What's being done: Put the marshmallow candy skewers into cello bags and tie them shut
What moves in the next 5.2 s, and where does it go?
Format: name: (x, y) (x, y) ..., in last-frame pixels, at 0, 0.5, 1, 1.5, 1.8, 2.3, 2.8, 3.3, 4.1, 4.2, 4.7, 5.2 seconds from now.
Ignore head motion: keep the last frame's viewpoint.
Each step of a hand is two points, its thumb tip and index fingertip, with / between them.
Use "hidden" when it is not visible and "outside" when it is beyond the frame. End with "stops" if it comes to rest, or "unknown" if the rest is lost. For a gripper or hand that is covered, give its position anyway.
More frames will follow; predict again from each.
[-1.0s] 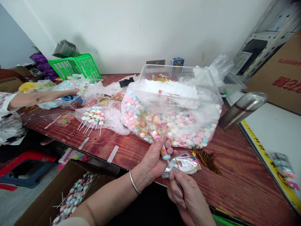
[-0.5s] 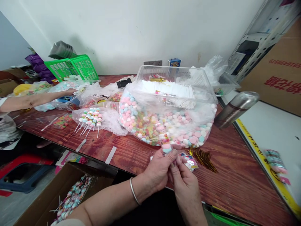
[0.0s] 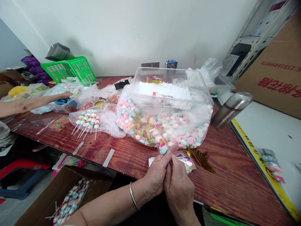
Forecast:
pastel marshmallow skewer: (159, 142) (161, 141) (162, 139) (169, 151) (158, 137) (163, 139) (169, 141) (176, 146) (187, 144) (186, 141) stops
printed clear cello bag: (159, 141) (161, 140) (162, 139) (169, 151) (158, 137) (163, 139) (169, 141) (176, 146) (187, 144) (187, 140) stops
gold twist tie: hidden hidden hidden hidden hidden (212, 159) (214, 161) (220, 159) (177, 151) (177, 151) (175, 152) (178, 152)
left hand: (172, 150)/(178, 147) (169, 151)/(176, 151) (166, 151)/(172, 155) (174, 166)/(179, 168) (165, 150)/(167, 150) (169, 153)/(170, 152) (174, 154)/(176, 155) (174, 151)/(174, 158) (176, 150)/(177, 151) (180, 150)/(177, 151) (173, 150)/(177, 152) (181, 152)/(186, 149)
right hand: (168, 164)/(168, 155) (167, 161)/(166, 157) (168, 160)/(162, 163) (170, 167)/(167, 178) (217, 172)/(212, 171) (218, 164)/(216, 167) (221, 165)/(216, 164) (227, 166)/(222, 169) (179, 154)/(177, 156) (180, 153)/(180, 152) (179, 153)/(176, 154) (179, 153)/(177, 155)

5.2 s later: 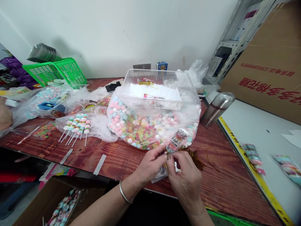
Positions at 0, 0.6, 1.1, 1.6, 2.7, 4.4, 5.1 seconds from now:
pastel marshmallow skewer: (175, 142) (175, 164) (127, 175) hidden hidden hidden hidden
printed clear cello bag: (176, 141) (176, 163) (128, 173) hidden hidden hidden hidden
printed clear cello bag: hidden hidden hidden (162, 166) (198, 152) (118, 144) (55, 162)
left hand: (171, 155)/(177, 151) (165, 167)/(186, 172) (132, 179)/(140, 154) (72, 181)/(72, 175) (188, 189)/(188, 182) (110, 138)/(112, 142) (46, 153)/(50, 156)
right hand: (170, 156)/(168, 157) (164, 173)/(162, 174) (129, 173)/(129, 178) (178, 163)/(180, 158) (207, 155)/(209, 153) (133, 147)/(133, 145) (66, 136)/(70, 136)

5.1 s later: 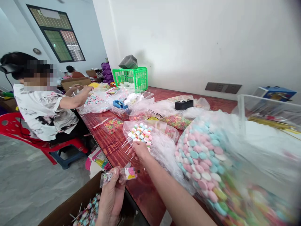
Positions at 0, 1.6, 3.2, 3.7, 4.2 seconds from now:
printed clear cello bag: (118, 176) outside outside outside outside
left hand: (119, 168)/(118, 171) outside/(225, 222) outside outside outside

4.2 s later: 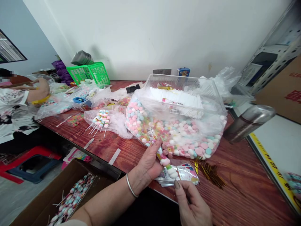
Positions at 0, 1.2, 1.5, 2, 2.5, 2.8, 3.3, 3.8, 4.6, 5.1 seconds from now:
printed clear cello bag: (156, 142) (168, 158) (167, 156) (165, 152) (163, 149) (166, 148) (168, 147) (166, 151) (198, 162) (205, 165)
pastel marshmallow skewer: (165, 160) (170, 163) (168, 160) (166, 154) (164, 150) (167, 149) (169, 149) (166, 151) (198, 162) (203, 164)
left hand: (161, 138)/(161, 143) (165, 143)/(168, 150) unknown

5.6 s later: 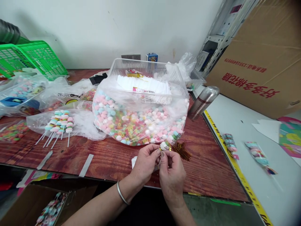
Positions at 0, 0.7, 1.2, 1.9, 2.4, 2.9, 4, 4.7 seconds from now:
printed clear cello bag: (168, 142) (175, 141) (179, 139) (165, 200) hidden hidden hidden hidden
pastel marshmallow skewer: (168, 143) (174, 142) (178, 140) (165, 200) hidden hidden hidden hidden
gold twist tie: (165, 149) (168, 149) (169, 155) hidden hidden hidden hidden hidden
printed clear cello bag: hidden hidden hidden hidden (151, 161) (151, 161) (186, 150) (168, 156)
left hand: (164, 149)/(163, 152) (159, 152)/(164, 149) (165, 150)/(176, 148) (165, 173)/(188, 187) (92, 154)/(100, 147) unknown
right hand: (163, 153)/(164, 153) (164, 155)/(163, 159) (169, 158)/(168, 159) (167, 174)/(165, 177) (157, 166)/(155, 165) (174, 156)/(176, 154) (195, 153)/(201, 153) (178, 162)/(180, 169)

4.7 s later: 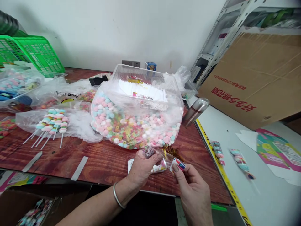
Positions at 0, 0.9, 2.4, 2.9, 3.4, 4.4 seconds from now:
printed clear cello bag: (165, 159) (151, 150) (147, 150) (149, 152) (78, 141) outside
left hand: (163, 153)/(160, 155) (148, 145)/(145, 147) (147, 145)/(144, 145) (151, 147)/(147, 146) (71, 133)/(75, 139) outside
right hand: (173, 165)/(174, 172) (169, 163)/(169, 155) (161, 160)/(161, 155) (156, 160)/(156, 158) (118, 139)/(120, 133) (39, 137)/(44, 139)

